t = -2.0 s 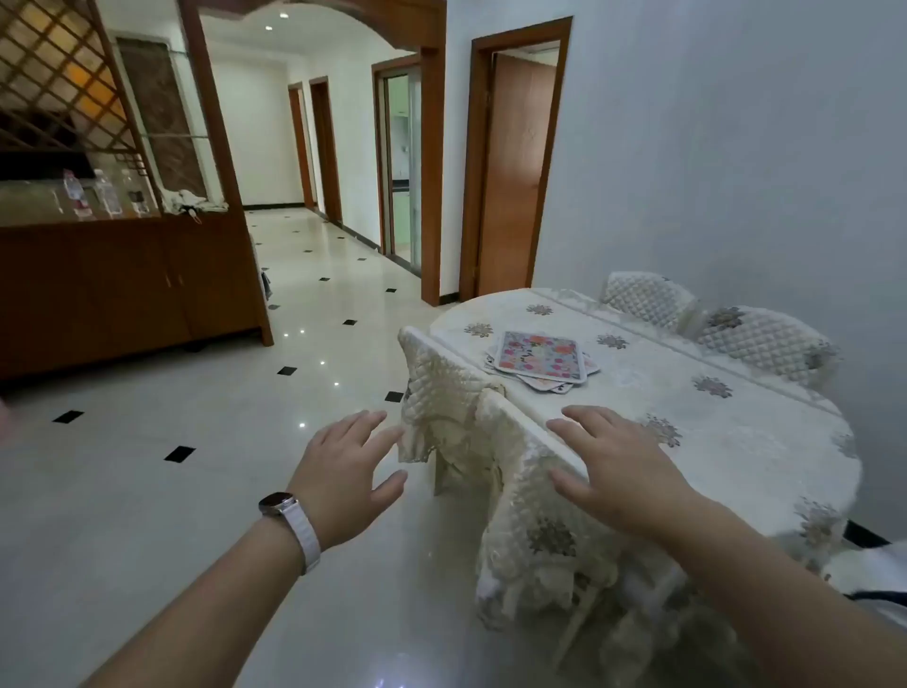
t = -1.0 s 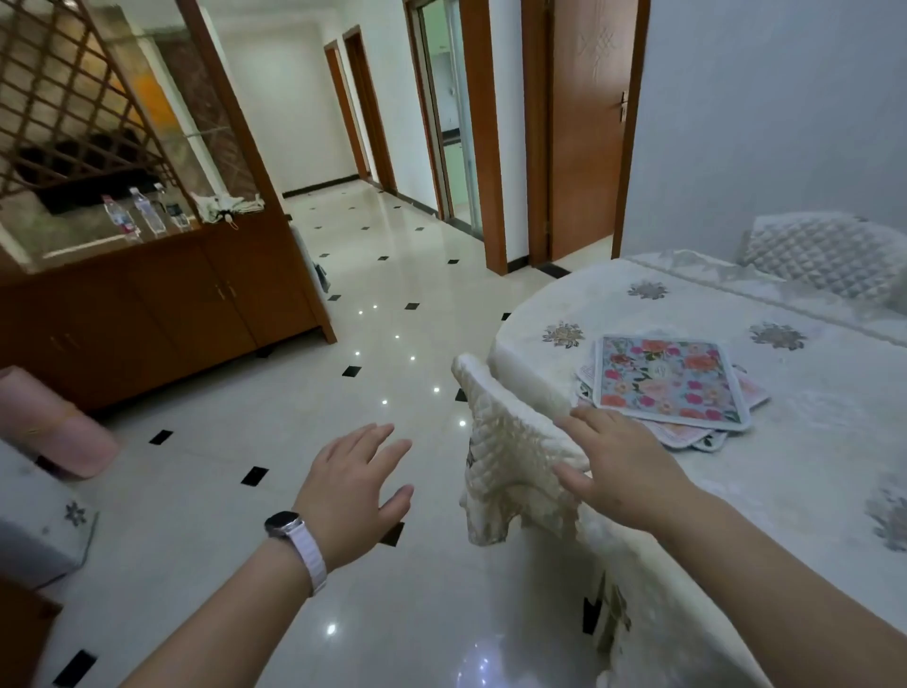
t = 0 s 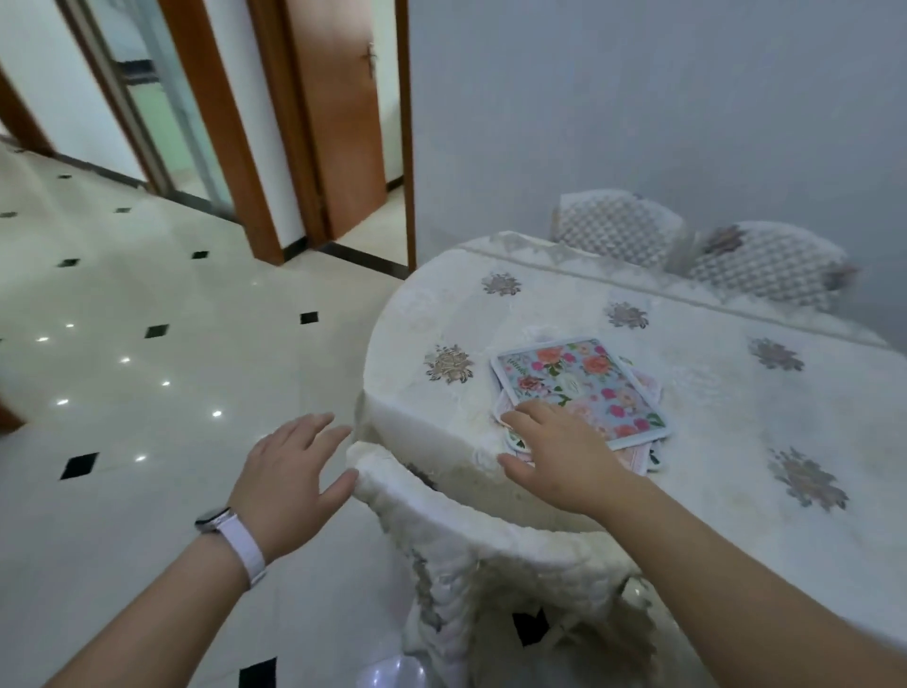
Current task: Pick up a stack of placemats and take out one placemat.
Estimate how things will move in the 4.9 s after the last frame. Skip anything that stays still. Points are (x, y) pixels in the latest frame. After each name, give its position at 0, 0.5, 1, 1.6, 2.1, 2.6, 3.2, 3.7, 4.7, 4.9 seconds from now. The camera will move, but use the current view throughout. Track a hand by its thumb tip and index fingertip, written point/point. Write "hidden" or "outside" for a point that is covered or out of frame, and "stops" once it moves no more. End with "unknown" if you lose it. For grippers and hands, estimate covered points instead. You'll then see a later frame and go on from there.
blue placemat with pink roses: (578, 390) (578, 390) (578, 390) (576, 401) (576, 406) (575, 409) (571, 401) (586, 415) outside outside
left hand: (351, 474)/(341, 441) (422, 425)/(425, 400) (485, 398)/(484, 384) (528, 374)/(528, 366) (530, 362)/(533, 349) (522, 369)/(519, 364) (509, 378)/(505, 375) (508, 376)/(508, 371) outside outside
right hand: (500, 454)/(501, 416) (544, 448)/(555, 421) (579, 429)/(593, 418) (589, 430)/(609, 431) (612, 430)/(627, 427) (606, 441)/(620, 432) (625, 439)/(631, 428) (647, 463)/(655, 453) outside outside

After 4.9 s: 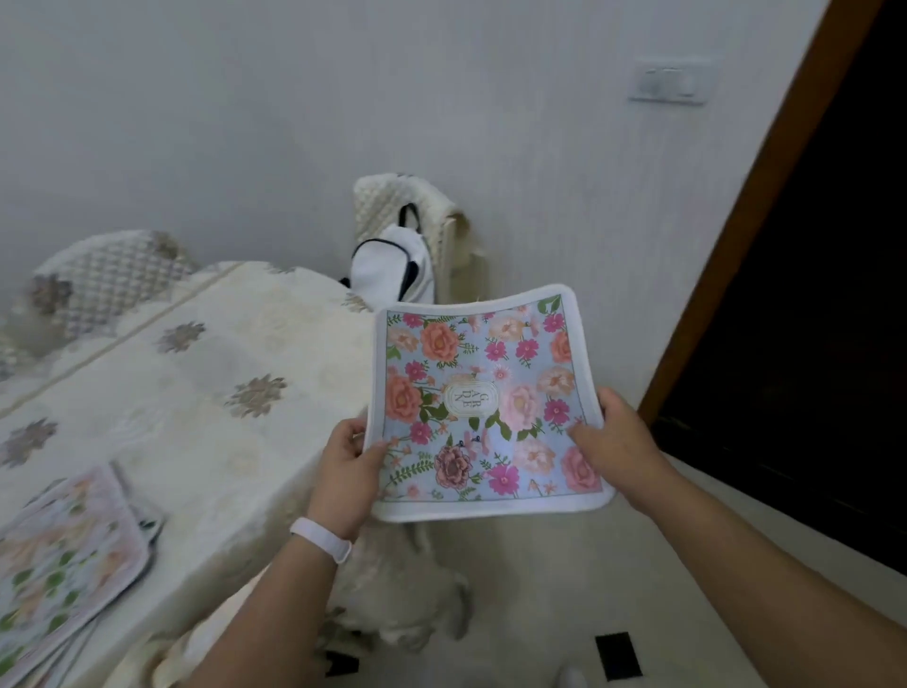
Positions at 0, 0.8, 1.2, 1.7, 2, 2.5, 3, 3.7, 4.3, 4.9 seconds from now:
blue placemat with pink roses: (483, 406) (567, 280) (511, 214) (447, 198) (416, 187) (363, 199) (299, 243) (279, 288) (283, 277) (287, 271)
left hand: (384, 441)/(380, 436) (492, 297)/(492, 292) (450, 234)/(449, 230) (400, 231)/(398, 229) (380, 226)/(379, 226) (346, 247)/(344, 246) (298, 295)/(293, 299) (293, 335)/(289, 338) (328, 296)/(313, 307) (257, 313)/(243, 319)
right hand: (569, 423)/(567, 401) (630, 297)/(632, 286) (567, 228)/(566, 219) (496, 204)/(493, 197) (455, 192)/(452, 186) (394, 204)/(387, 197) (328, 235)/(320, 233) (314, 274)/(311, 275) (329, 281)/(318, 273) (330, 269)/(320, 264)

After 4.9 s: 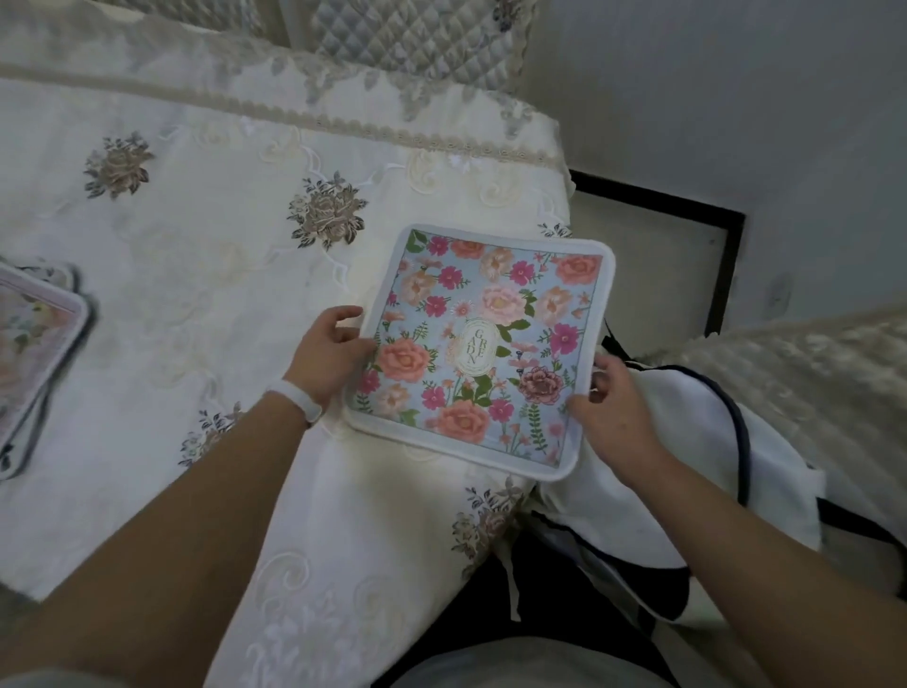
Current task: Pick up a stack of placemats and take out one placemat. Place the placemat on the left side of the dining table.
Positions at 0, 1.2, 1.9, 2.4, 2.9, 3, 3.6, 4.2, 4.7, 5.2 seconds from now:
blue placemat with pink roses: (482, 345) (431, 390) (432, 388) (436, 383) (439, 381) (439, 382) (444, 367) stops
left hand: (372, 338)/(361, 314) (418, 499)/(403, 503) (335, 493)/(313, 423) (333, 472)/(315, 400) (335, 469)/(320, 403) (334, 474)/(317, 414) (167, 682)/(155, 639) outside outside outside
right hand: (569, 396)/(576, 361) (480, 295)/(465, 277) (529, 467)/(534, 391) (527, 493)/(540, 405) (531, 483)/(542, 406) (535, 465)/(544, 401) (344, 486)/(334, 433) outside outside outside

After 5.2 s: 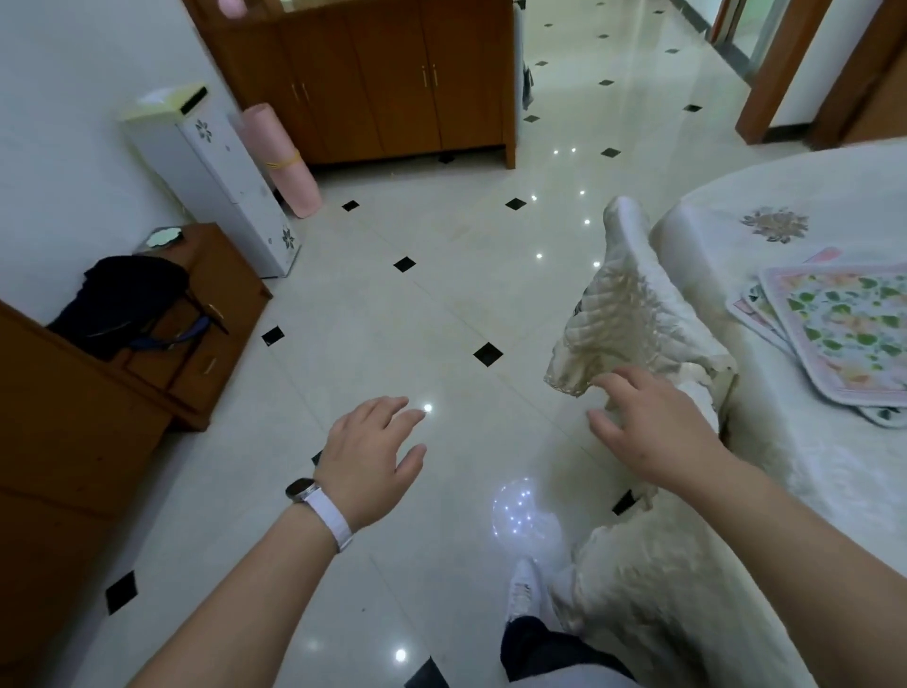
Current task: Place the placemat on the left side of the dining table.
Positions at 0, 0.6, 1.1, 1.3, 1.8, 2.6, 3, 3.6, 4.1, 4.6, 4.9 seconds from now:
pink-bordered placemat with peach lilies and green leaves: (857, 329) (857, 329) (857, 329) (857, 329) (857, 329) (874, 335) (872, 347) (868, 341) (814, 254) (696, 153) (642, 111)
left hand: (418, 448)/(416, 424) (510, 276)/(511, 263) (556, 197)/(566, 193) (579, 176)/(597, 171) (660, 189)/(682, 187) (783, 243)/(784, 244) (802, 254)/(800, 256) (799, 253)/(812, 252) (741, 187)/(754, 180) (622, 112)/(631, 104) (568, 82)/(576, 74)
right hand: (593, 409)/(597, 384) (648, 285)/(653, 279) (676, 245)/(697, 241) (687, 231)/(716, 229) (756, 282)/(791, 292) (862, 357)/(891, 387) (890, 370)/(899, 386) (890, 366)/outside (849, 272)/(872, 266) (716, 148)/(732, 137) (649, 100)/(663, 92)

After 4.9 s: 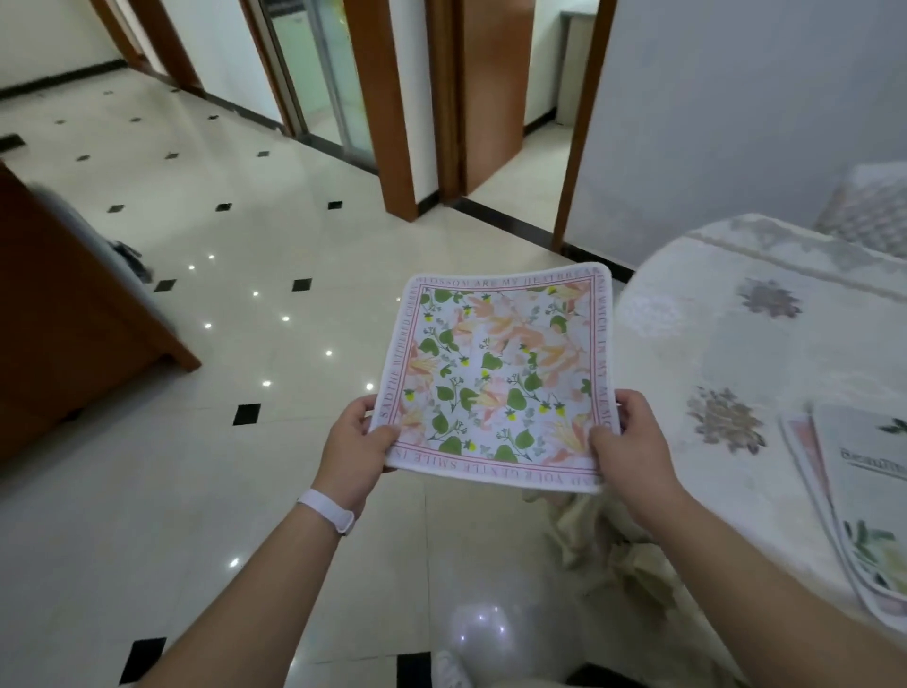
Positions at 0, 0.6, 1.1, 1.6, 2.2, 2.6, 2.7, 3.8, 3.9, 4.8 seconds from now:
pink-bordered placemat with peach lilies and green leaves: (497, 374) (429, 312) (474, 207) (525, 164) (564, 118) (615, 119) (633, 114) (831, 79) (851, 73) outside
left hand: (394, 430)/(393, 405) (351, 360)/(349, 344) (411, 230)/(410, 217) (464, 178)/(468, 167) (507, 128)/(511, 122) (559, 118)/(565, 114) (578, 108)/(585, 104) (778, 75)/(791, 69) (798, 73)/(812, 65) outside
right hand: (588, 420)/(597, 399) (497, 336)/(501, 321) (525, 226)/(530, 217) (555, 178)/(566, 167) (575, 130)/(582, 116) (625, 134)/(636, 125) (643, 129)/(654, 124) (819, 96)/(831, 91) (833, 91)/(845, 82) outside

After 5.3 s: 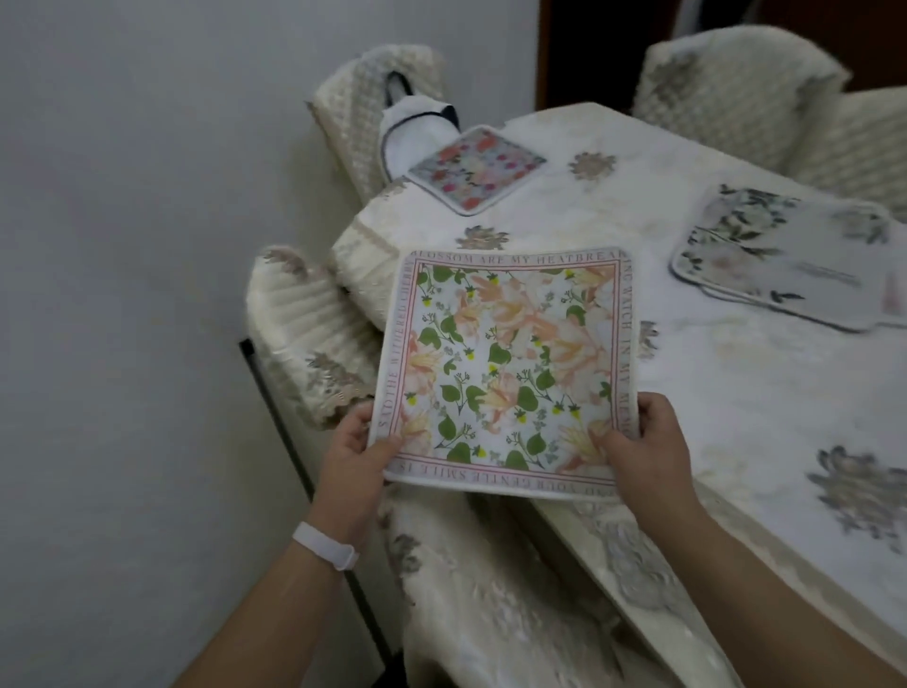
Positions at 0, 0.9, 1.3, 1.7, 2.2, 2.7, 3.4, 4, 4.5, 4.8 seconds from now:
pink-bordered placemat with peach lilies and green leaves: (507, 369) (502, 272) (477, 270) (455, 259) (420, 248) (433, 265) (417, 251) (420, 262) stops
left hand: (399, 437)/(397, 413) (408, 278)/(410, 268) (393, 277)/(394, 268) (381, 267)/(381, 256) (371, 240)/(375, 232) (386, 258)/(397, 252) (370, 270)/(385, 254) (369, 252)/(385, 243) (359, 273)/(386, 243) (348, 292)/(384, 252)
right hand: (599, 421)/(615, 407) (553, 360)/(566, 341) (525, 341)/(535, 330) (495, 324)/(501, 309) (434, 297)/(447, 288) (432, 322)/(447, 316) (406, 299)/(417, 298) (438, 336)/(441, 333) (420, 340)/(455, 338) (399, 342)/(437, 334)

